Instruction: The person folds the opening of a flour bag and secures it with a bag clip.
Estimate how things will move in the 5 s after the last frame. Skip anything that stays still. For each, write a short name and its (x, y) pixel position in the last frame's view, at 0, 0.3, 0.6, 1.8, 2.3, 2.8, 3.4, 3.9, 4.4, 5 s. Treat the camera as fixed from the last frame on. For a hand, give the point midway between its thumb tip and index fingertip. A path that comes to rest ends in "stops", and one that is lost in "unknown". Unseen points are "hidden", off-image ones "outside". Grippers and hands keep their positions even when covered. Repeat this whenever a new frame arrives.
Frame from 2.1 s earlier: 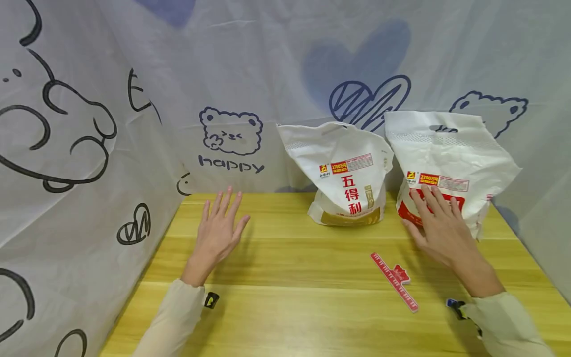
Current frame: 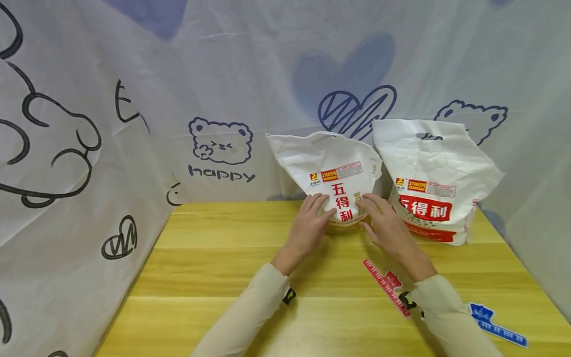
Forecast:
white flour bag with gold base: (334, 181) (334, 182) (334, 182) (331, 188) (323, 195) (317, 205) (310, 214) (306, 223) (306, 229) (305, 234)
left hand: (328, 212) (325, 210) (324, 209) (325, 216) (318, 222) (311, 232) (306, 244) (302, 253) (300, 259) (296, 264)
right hand: (353, 211) (352, 210) (351, 210) (347, 216) (342, 223) (336, 233) (330, 242) (330, 252) (330, 259) (331, 266)

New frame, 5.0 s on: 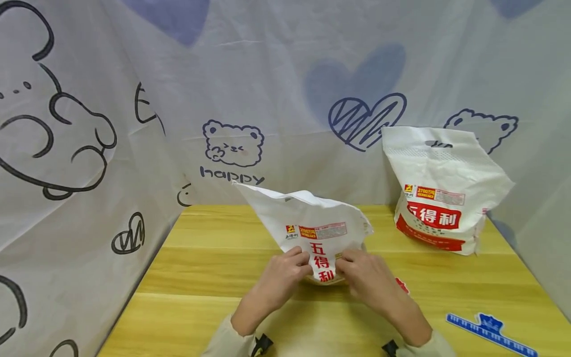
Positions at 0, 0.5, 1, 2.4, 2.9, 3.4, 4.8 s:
left hand: (303, 265) (302, 264) (303, 263) (307, 215) (313, 186) (311, 185) (316, 191)
right hand: (338, 268) (339, 267) (338, 266) (352, 231) (362, 213) (362, 212) (354, 217)

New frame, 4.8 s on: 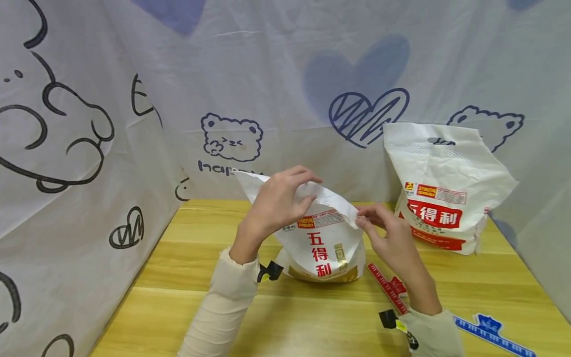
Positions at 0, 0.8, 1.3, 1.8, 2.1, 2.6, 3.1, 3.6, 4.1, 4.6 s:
left hand: (314, 188) (310, 187) (306, 186) (302, 185) stops
right hand: (352, 215) (354, 215) (356, 213) (358, 214) (359, 214) (360, 218) (369, 230) (377, 244) (388, 258) (406, 274)

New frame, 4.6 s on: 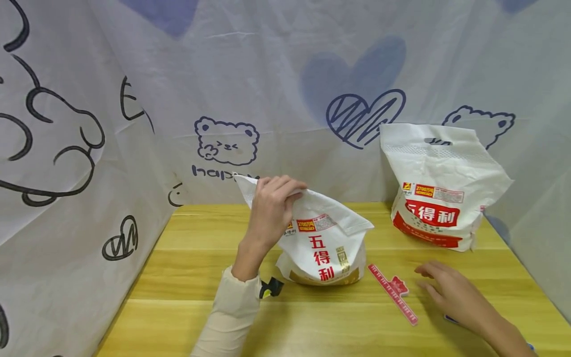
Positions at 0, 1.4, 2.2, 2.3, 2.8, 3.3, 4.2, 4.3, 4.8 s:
blue bag clip: hidden (485, 326) (486, 327) (486, 327) (488, 329) (485, 323) (478, 309) (476, 305) (471, 293)
right hand: (406, 273) (453, 314) (461, 318) (462, 319) (465, 314) (466, 308) (463, 298) (461, 293) (456, 282)

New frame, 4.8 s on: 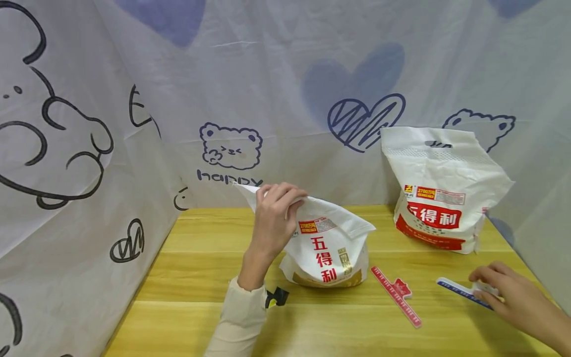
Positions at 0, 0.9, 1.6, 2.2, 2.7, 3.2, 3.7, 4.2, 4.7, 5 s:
blue bag clip: (471, 294) (458, 271) (438, 248) (424, 233) (420, 225) (410, 218) (403, 214) (396, 207) (388, 205) (384, 206)
right hand: (459, 284) (449, 263) (433, 239) (421, 228) (418, 220) (408, 213) (402, 208) (401, 204) (393, 202) (389, 202)

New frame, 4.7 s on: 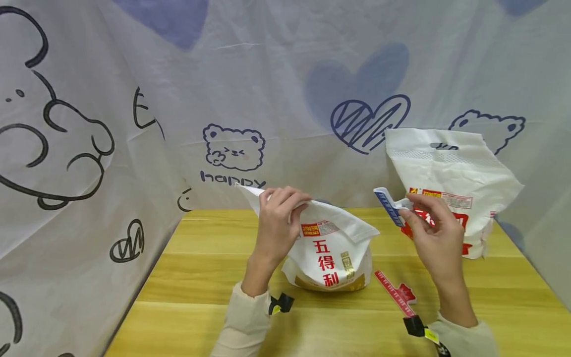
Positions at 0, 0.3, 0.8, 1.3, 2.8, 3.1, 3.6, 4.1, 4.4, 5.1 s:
blue bag clip: (392, 207) (388, 208) (383, 210) (379, 210) (372, 216) (368, 215) (361, 215) (351, 217) (344, 217) (339, 217)
right hand: (397, 205) (393, 204) (387, 205) (384, 208) (376, 211) (373, 211) (365, 210) (356, 211) (349, 211) (345, 212)

